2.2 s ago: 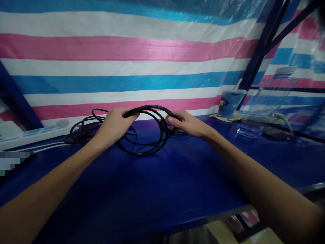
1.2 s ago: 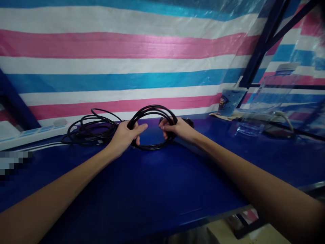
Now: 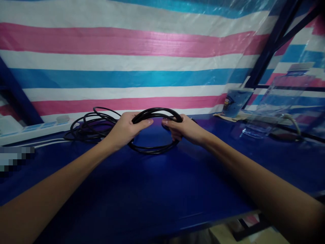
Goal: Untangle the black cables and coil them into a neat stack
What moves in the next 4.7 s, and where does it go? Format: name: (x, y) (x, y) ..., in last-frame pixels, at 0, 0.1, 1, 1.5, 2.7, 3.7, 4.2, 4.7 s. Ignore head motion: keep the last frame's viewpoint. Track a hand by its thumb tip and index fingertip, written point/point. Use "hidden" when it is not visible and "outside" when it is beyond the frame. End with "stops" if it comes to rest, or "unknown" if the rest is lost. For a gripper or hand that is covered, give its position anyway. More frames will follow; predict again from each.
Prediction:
black cable: (155, 130) (155, 128) (167, 117) (168, 122) (161, 128) (161, 128) (184, 115) (179, 121)
left hand: (155, 120)/(145, 127) (153, 117)/(147, 123) (164, 137)/(160, 133) (169, 145)/(171, 128) (145, 101)/(142, 121) (153, 112)/(142, 125) (175, 116)/(173, 114) (170, 121)/(168, 122)
right hand: (161, 122)/(175, 132) (162, 118)/(177, 127) (185, 92)/(190, 110) (175, 106)/(186, 115) (169, 112)/(175, 113) (178, 101)/(175, 121) (188, 105)/(192, 110) (183, 121)/(185, 119)

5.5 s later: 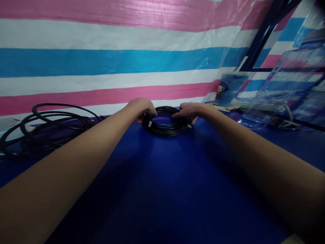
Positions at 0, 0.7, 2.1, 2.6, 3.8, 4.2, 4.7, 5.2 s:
black cable: (166, 119) (166, 118) (159, 127) stops
black cable: (48, 132) (48, 132) (67, 128) (91, 126) (104, 138) (106, 145) (115, 138) (143, 138)
left hand: (157, 117)/(149, 120) (178, 134)/(172, 127) (79, 151)/(77, 151) (79, 125)/(82, 122) (38, 102)/(69, 102) (22, 113)/(47, 95) (77, 146)/(89, 134) (52, 133)/(52, 130)
right hand: (172, 117)/(179, 116) (165, 114)/(159, 110) (118, 132)/(121, 131) (118, 105)/(117, 108) (95, 114)/(78, 84) (75, 117)/(75, 116) (89, 108)/(83, 108) (125, 115)/(117, 116)

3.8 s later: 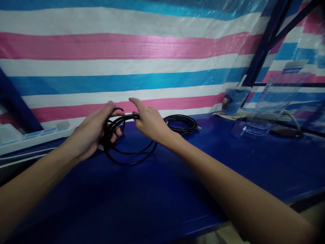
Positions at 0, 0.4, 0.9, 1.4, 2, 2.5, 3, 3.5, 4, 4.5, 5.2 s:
black cable: (129, 138) (133, 144) (137, 139) (161, 140) (157, 143) (149, 144) (138, 136) (140, 136) (134, 127) (134, 125) (129, 128)
left hand: (120, 109)/(123, 110) (120, 114)/(122, 106) (122, 138)/(126, 132) (101, 131)/(97, 129) (105, 136)/(98, 138) unknown
right hand: (139, 117)/(129, 99) (132, 118)/(131, 118) (138, 113)/(133, 113) (155, 119)/(148, 120) (154, 120)/(146, 121) (148, 121)/(141, 124) (139, 110)/(128, 82) (142, 111)/(141, 112) (137, 115)/(146, 122) (141, 117)/(143, 117) (143, 133)/(142, 129)

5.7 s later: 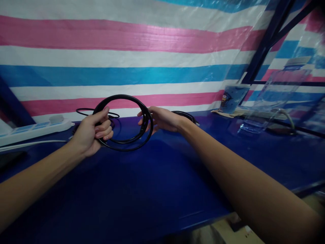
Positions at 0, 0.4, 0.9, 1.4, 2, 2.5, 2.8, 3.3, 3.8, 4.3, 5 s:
black cable: (123, 123) (126, 126) (124, 125) (125, 127) (127, 125) (126, 119) (125, 124) (130, 127) (128, 127) (134, 123) (129, 130)
left hand: (111, 108)/(101, 123) (115, 110)/(104, 125) (116, 113)/(106, 122) (115, 115)/(114, 121) (108, 107)/(104, 114) (116, 115)/(98, 109) (117, 124)/(109, 122) (126, 122)/(117, 126) (125, 118)/(109, 128) (121, 108)/(117, 126) (112, 106)/(113, 125)
right hand: (144, 109)/(139, 117) (140, 125)/(140, 121) (151, 116)/(144, 111) (139, 115)/(141, 118) (140, 114)/(140, 117) (140, 110)/(137, 111) (140, 123)/(141, 128) (142, 118)/(149, 127) (139, 121)/(138, 126) (144, 109)/(147, 112) (141, 115)/(140, 110)

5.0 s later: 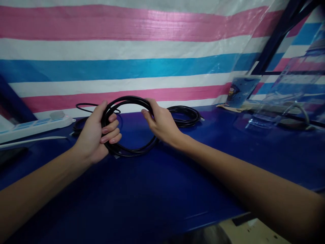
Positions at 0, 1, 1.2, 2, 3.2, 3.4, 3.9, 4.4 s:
black cable: hidden hidden (147, 98) hidden (137, 115) (138, 108) (185, 104) (187, 107)
left hand: (111, 100)/(112, 120) (120, 102)/(120, 112) (117, 104)/(126, 109) (116, 103)/(119, 113) (134, 127)/(126, 124) (131, 112)/(125, 119) (170, 110)/(171, 105) (172, 115)/(170, 112)
right hand: (142, 109)/(141, 104) (147, 92)/(157, 108) (162, 79)/(167, 98) (160, 87)/(164, 100) (145, 121)/(149, 122) (148, 107)/(153, 107) (190, 110)/(194, 110) (187, 112)/(192, 109)

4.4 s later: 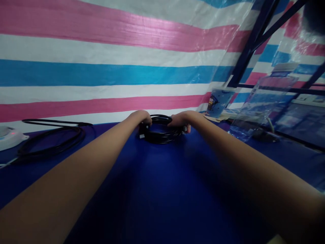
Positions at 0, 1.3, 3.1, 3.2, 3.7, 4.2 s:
black cable: (162, 126) (159, 128) (153, 135) stops
black cable: (53, 138) (53, 138) (56, 141) (50, 145) (93, 141) (107, 150)
left hand: (152, 128)/(150, 125) (141, 128)/(141, 128) (75, 150)/(72, 146) (75, 150)/(73, 152) (58, 117)/(65, 116) (64, 130)/(74, 118)
right hand: (168, 125)/(172, 121) (173, 121)/(173, 121) (150, 92)/(147, 95) (119, 103)/(118, 105) (96, 131)/(88, 103) (24, 167)/(37, 147)

